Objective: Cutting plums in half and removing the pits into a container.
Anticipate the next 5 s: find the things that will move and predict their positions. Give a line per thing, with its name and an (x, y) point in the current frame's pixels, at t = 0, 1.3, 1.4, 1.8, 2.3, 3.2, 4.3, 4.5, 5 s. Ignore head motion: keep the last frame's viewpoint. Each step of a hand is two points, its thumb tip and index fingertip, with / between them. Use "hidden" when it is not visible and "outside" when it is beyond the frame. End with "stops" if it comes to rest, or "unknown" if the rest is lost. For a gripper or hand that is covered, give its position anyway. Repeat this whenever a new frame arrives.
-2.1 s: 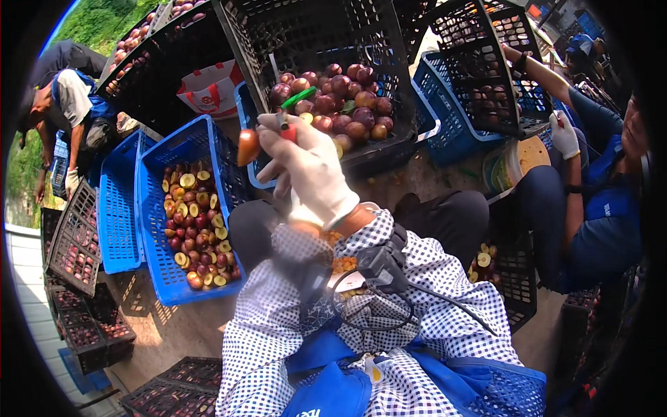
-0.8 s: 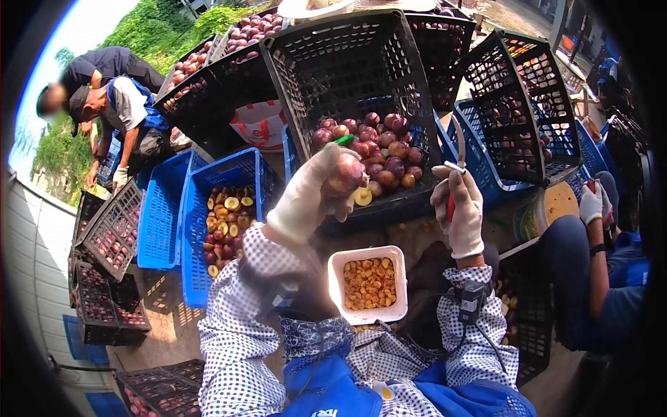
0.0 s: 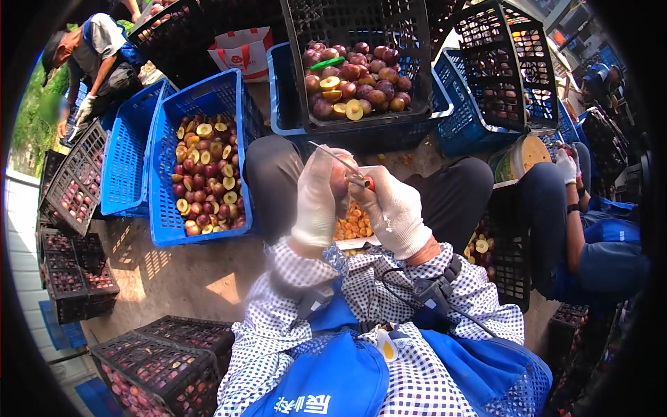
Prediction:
red-handled curved pitting knife: (355, 177) (355, 180) (356, 181) (354, 171) (357, 179) (358, 155) (355, 97) (369, 107) (397, 110)
dark red plum: (340, 175) (331, 162) (331, 161) (332, 155) (340, 161) (355, 159) (340, 134) (353, 132) (377, 137)
left hand: (317, 147)/(349, 158) (284, 147)/(342, 148) (287, 148)/(345, 149) (321, 159)/(341, 142) (353, 162)/(349, 150) (371, 174)/(350, 138) (308, 111)/(329, 97) (361, 137)/(346, 110) (386, 139)/(374, 116)
right hand: (349, 192)/(368, 189) (358, 199)/(358, 187) (357, 197)/(359, 184) (344, 188)/(345, 175) (342, 190)/(344, 169) (355, 178)/(344, 163) (344, 110)/(340, 110) (360, 110)/(354, 118) (377, 112)/(378, 123)

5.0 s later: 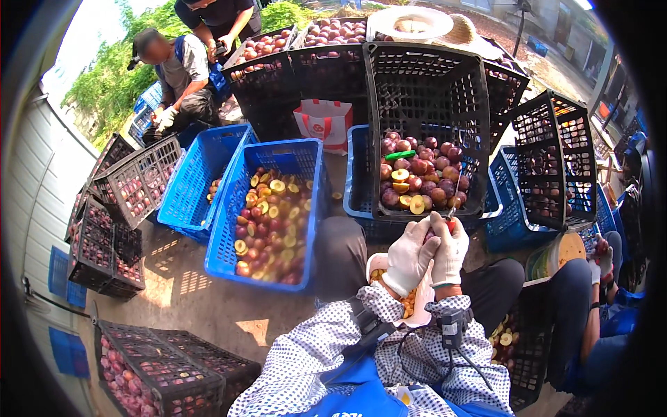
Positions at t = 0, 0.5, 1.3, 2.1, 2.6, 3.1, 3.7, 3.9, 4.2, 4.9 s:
red-handled curved pitting knife: (452, 214) (444, 202) (447, 172) (404, 170) (446, 181) (428, 208) (482, 188) (465, 167) (505, 164) (501, 160)
dark red plum: (432, 236) (425, 235) (432, 190) (409, 186) (423, 191) (418, 195) (289, 167) hidden hidden hidden
yellow-fleshed plum half: hidden hidden hidden hidden hidden (428, 196) (465, 189) (452, 179) hidden hidden
left hand: (439, 239)/(433, 216) (417, 212)/(433, 212) (429, 181)/(433, 170) (400, 168)/(415, 181) (406, 175)/(423, 186) (406, 171)/(430, 188) (301, 160)/(279, 156) (311, 149)/(298, 133) (418, 163)/(414, 159) (452, 177)/(438, 160)
right hand: (436, 214)/(436, 223) (430, 204)/(436, 218) (433, 171)/(434, 179) (402, 165)/(411, 166) (423, 187)/(426, 178) (415, 214)/(430, 182) (478, 184)/(468, 181) (459, 171)/(454, 171) (502, 160)/(489, 163) (495, 160)/(487, 163)

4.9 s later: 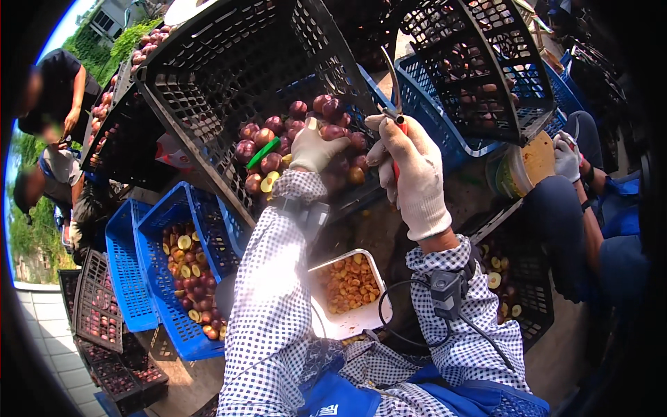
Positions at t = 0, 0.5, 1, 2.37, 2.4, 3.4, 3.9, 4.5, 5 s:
red-handled curved pitting knife: (396, 117) (347, 217) (306, 319) (318, 316) (318, 315) (318, 307) (299, 297) (326, 300) (337, 304)
orange-red plum: (331, 132) (318, 249) (291, 309) (278, 317) (278, 317) (292, 312) (287, 323) (310, 318) (294, 308)
left hand: (348, 141)/(323, 126) (297, 230)/(323, 222) (247, 299)/(302, 286) (230, 319)/(290, 289) (230, 320)/(291, 289) (318, 330)/(294, 287) (308, 349)/(295, 299) (336, 335)/(304, 300) (317, 332)/(301, 292)
right hand: (384, 124)/(374, 130) (335, 234)/(331, 222) (311, 331)/(315, 322) (329, 331)/(323, 322) (330, 329)/(323, 322) (319, 324)/(326, 314) (310, 326)/(299, 309) (329, 330)/(317, 312) (335, 324)/(335, 305)

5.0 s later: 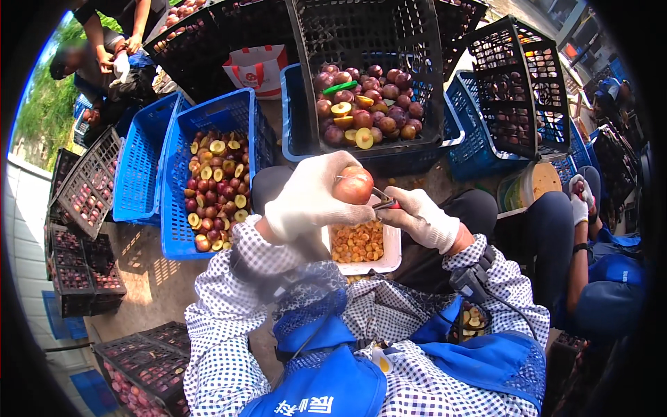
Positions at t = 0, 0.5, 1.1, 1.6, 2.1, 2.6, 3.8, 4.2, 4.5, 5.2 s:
red-handled curved pitting knife: (384, 202) (385, 191) (381, 163) (396, 150) (444, 176) (357, 129) (422, 161) (397, 188) (400, 183) (372, 211)
orange-red plum: (353, 187) (328, 190) (367, 194) (378, 174) (342, 171) (355, 123) hidden hidden hidden hidden
yellow-fleshed plum half: hidden hidden hidden hidden (429, 183) (217, 159) hidden hidden hidden hidden
large purple-red plum: hidden hidden hidden hidden hidden hidden (361, 148) (353, 193) (365, 211) (356, 212)
left hand: (369, 213)/(362, 176) (336, 208)/(331, 183) (360, 185)/(360, 164) (369, 167)/(384, 154) (317, 139)/(370, 149) (337, 118)/(349, 111) (323, 122)/(374, 128) (313, 170)/(366, 176) (345, 194)/(366, 172) (336, 185)/(371, 193)
right hand: (379, 218)/(377, 209) (392, 215)/(399, 218) (368, 168)/(366, 176) (378, 149)/(383, 161) (442, 155)/(435, 166) (352, 138)/(349, 140) (427, 162)/(407, 170) (398, 196)/(387, 197) (391, 205)/(382, 191) (372, 225)/(380, 222)

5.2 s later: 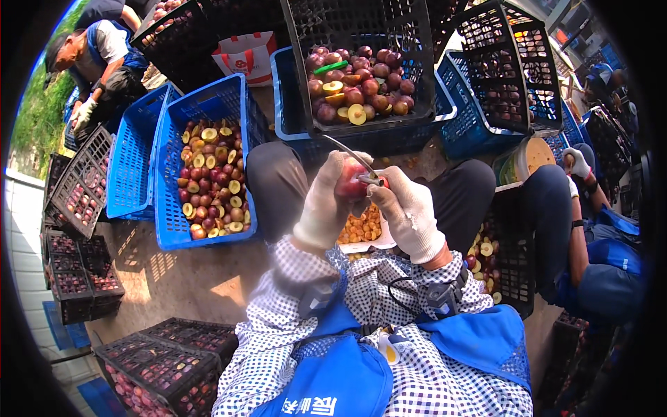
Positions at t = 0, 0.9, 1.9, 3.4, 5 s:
red-handled curved pitting knife: (369, 178) (384, 173) (384, 175) (396, 182) (382, 179)
large purple-red plum: (352, 179) (360, 168) (343, 145) (371, 161) (357, 169)
left hand: (332, 152)/(367, 161) (369, 159)/(370, 149) (308, 135)/(357, 123) (387, 177)/(377, 145) (384, 187)/(368, 164)
right hand: (370, 192)/(377, 189) (401, 170)/(385, 210) (389, 185)/(382, 177) (380, 196)/(375, 174) (370, 197)/(360, 180)

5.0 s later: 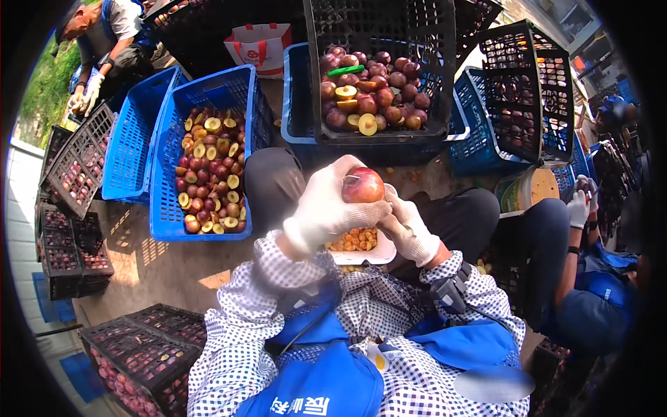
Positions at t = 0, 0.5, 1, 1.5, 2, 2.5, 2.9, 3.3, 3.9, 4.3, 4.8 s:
red-handled curved pitting knife: (386, 198) (419, 213) (403, 99) (393, 112) (432, 118) (422, 125) (424, 119) (408, 120) (464, 139) (467, 23) (491, 64)
large purple-red plum: (363, 188) (336, 192) (369, 125) (366, 147) (398, 138) (396, 147) (399, 145) (388, 151) (362, 160) (180, 132) hidden
red-skinned plum half: hidden hidden hidden hidden hidden hidden hidden hidden (434, 148) (419, 42) (413, 127)
left hand: (388, 211)/(374, 183) (347, 215)/(334, 185) (347, 116)/(362, 97) (348, 130)/(360, 116) (406, 138)/(396, 111) (379, 122)/(397, 117) (394, 130)/(397, 115) (367, 106)/(387, 104) (346, 121)/(386, 141) (180, 131)/(152, 129) (382, 94)/(379, 91)
right hand: (372, 215)/(363, 196) (422, 224)/(427, 213) (393, 114)/(379, 100) (381, 118)/(369, 119) (417, 110)/(406, 108) (397, 115)/(401, 133) (399, 111)/(403, 129) (397, 104)/(411, 119) (451, 124)/(441, 127) (447, 9)/(435, 10) (481, 55)/(471, 60)

